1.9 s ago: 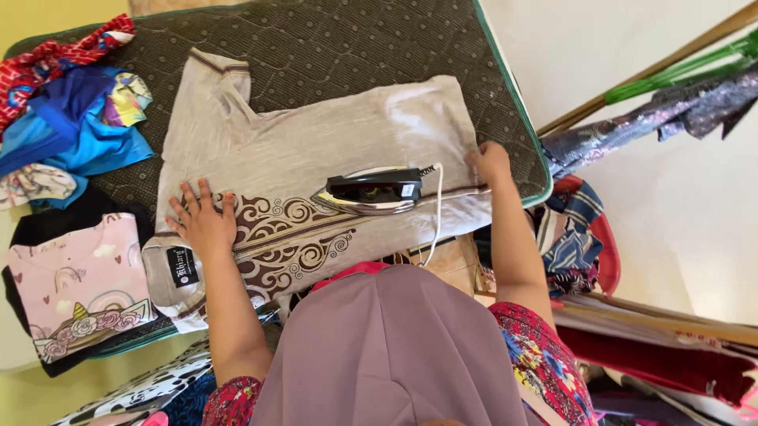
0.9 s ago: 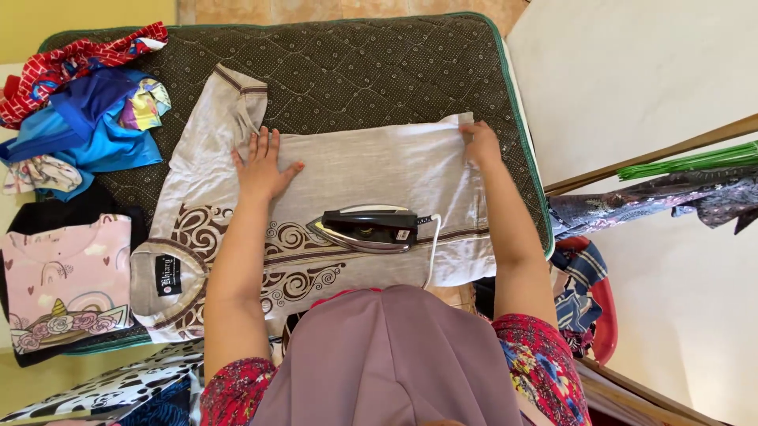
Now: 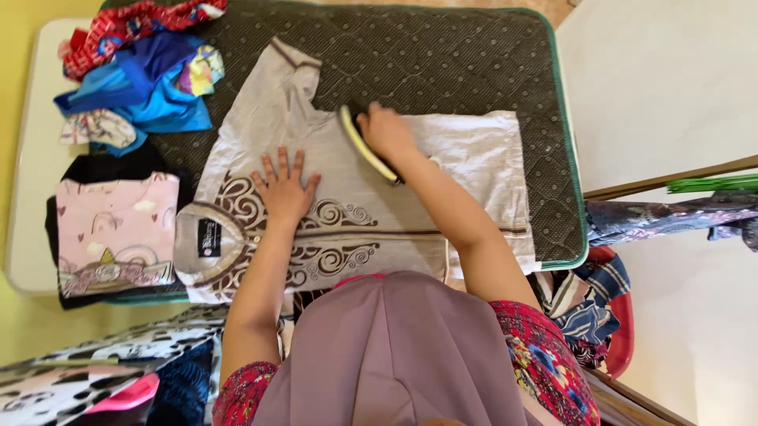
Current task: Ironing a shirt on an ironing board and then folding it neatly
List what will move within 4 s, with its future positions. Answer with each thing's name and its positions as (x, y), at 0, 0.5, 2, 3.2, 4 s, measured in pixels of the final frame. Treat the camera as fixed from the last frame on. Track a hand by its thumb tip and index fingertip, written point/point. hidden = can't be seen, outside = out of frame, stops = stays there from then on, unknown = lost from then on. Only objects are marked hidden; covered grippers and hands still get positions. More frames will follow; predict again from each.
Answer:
black and silver clothes iron: (373, 144) (427, 211) (525, 211) (511, 178) (489, 149)
left hand: (317, 174)/(299, 153) (293, 180)/(269, 160) (255, 194)/(241, 179) (297, 183)/(273, 165) (298, 181)/(274, 163)
right hand: (356, 127)/(370, 125) (409, 193)/(427, 196) (523, 185)/(539, 188) (513, 148)/(527, 156) (484, 116)/(501, 127)

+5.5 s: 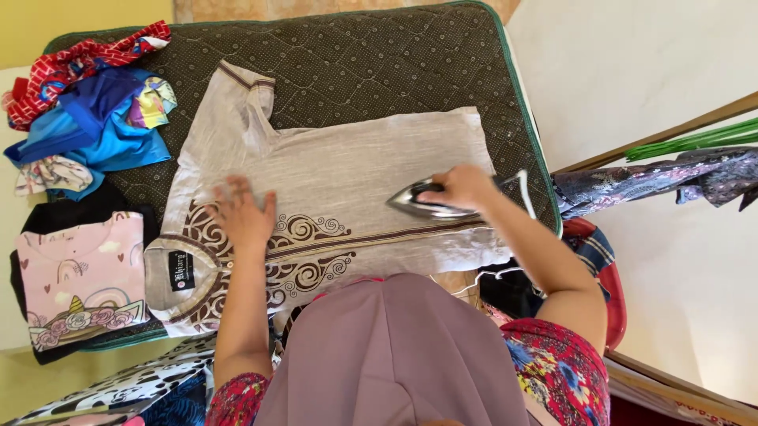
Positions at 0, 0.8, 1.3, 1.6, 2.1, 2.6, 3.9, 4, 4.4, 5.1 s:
black and silver clothes iron: (435, 199) (336, 162) (341, 157) (406, 155) (445, 164) (327, 159) (328, 155) (347, 153) (478, 151) (322, 160)
left hand: (271, 192)/(244, 176) (278, 153)/(274, 132) (274, 150)/(263, 131) (274, 150)/(263, 131) (274, 152)/(262, 133) (268, 151)/(259, 131) (268, 154)/(253, 136) (269, 154)/(253, 136) (270, 155)/(252, 137) (263, 158)/(248, 139)
right hand: (418, 198)/(435, 193) (309, 144)/(330, 142) (319, 133)/(339, 133) (395, 128)/(410, 132) (429, 142)/(444, 149) (308, 139)/(326, 137) (305, 137)/(325, 134) (323, 132)/(342, 132) (470, 127)/(484, 132) (298, 144)/(315, 141)

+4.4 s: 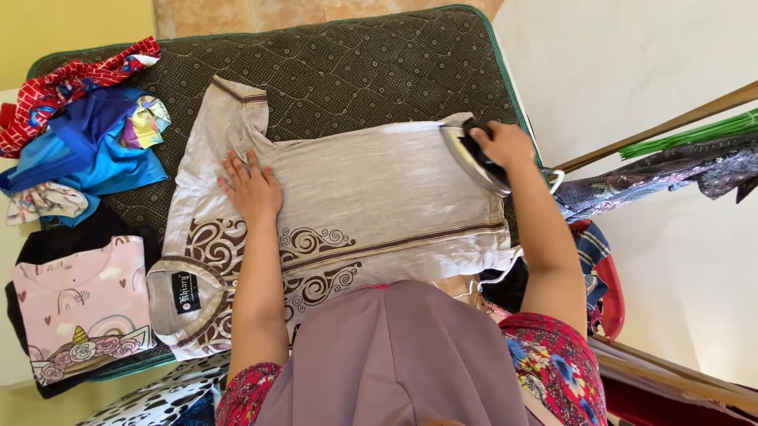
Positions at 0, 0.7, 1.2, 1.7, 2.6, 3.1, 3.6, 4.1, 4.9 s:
black and silver clothes iron: (476, 156) (323, 173) (457, 169) (423, 201) (501, 204) (413, 217) (488, 173) (539, 165) (526, 176)
left hand: (268, 170)/(249, 153) (261, 173)/(245, 155) (265, 174)/(245, 157) (243, 226)/(211, 218) (241, 228)/(208, 222) (241, 228)/(209, 223) (241, 227)/(209, 222) (242, 224)/(209, 218) (242, 231)/(211, 222)
right hand: (468, 134)/(481, 137) (299, 159)/(315, 154) (445, 146)/(458, 153) (407, 194)/(420, 189) (482, 194)/(496, 189) (402, 214)/(412, 201) (487, 143)/(503, 147) (546, 129)/(543, 149) (540, 152)/(539, 151)

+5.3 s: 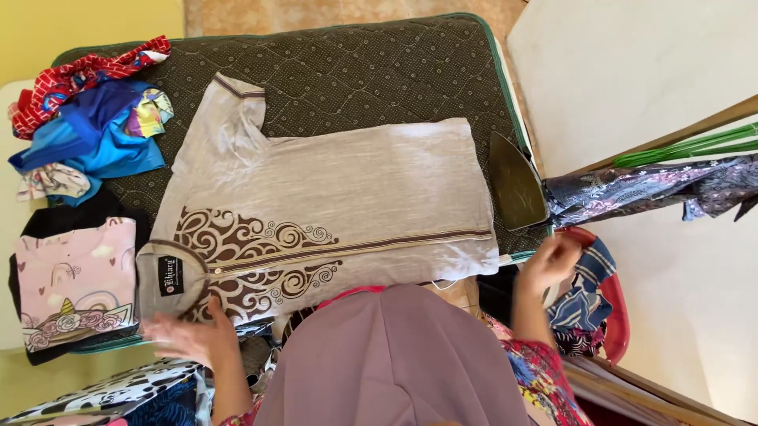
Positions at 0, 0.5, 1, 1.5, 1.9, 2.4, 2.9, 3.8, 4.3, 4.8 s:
beige shirt with brown swirl pattern: (324, 207) (324, 206) (324, 207) (316, 224) (308, 272) (307, 154) (305, 156) (304, 153) (299, 158) (301, 200)
left hand: (210, 297)/(153, 314) (209, 314)/(168, 337) (219, 334)/(211, 344) (130, 380)/(119, 344) (58, 352)/(46, 331) (152, 136)/(112, 118) (190, 254)/(165, 249) (204, 208)/(198, 208) (221, 241)/(218, 246) (210, 313)/(210, 317)
right hand: (561, 238)/(553, 244) (491, 260)/(506, 267) (463, 270)/(473, 267) (517, 283)/(516, 249) (526, 262)/(516, 239) (445, 123)/(469, 101) (460, 212)/(481, 202) (469, 206)/(486, 200) (463, 207)/(482, 192) (483, 237)/(482, 224)

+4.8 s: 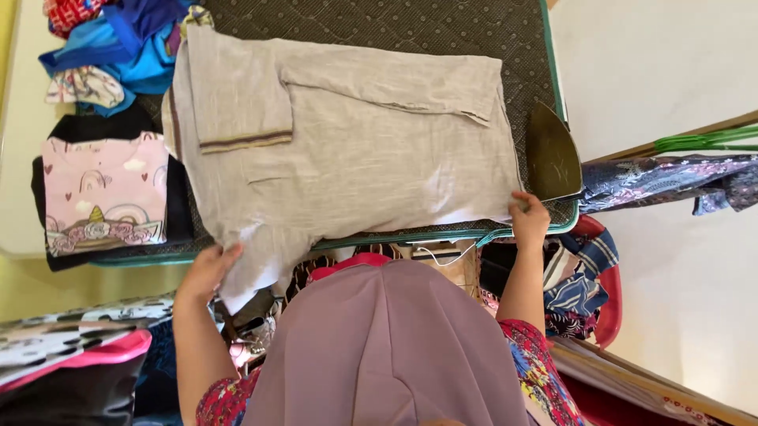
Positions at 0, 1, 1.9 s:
left hand: (240, 244)/(237, 249) (319, 237)/(330, 230) (246, 188)/(217, 169)
right hand: (513, 205)/(514, 192) (525, 210)/(528, 196) (488, 188)/(502, 171)

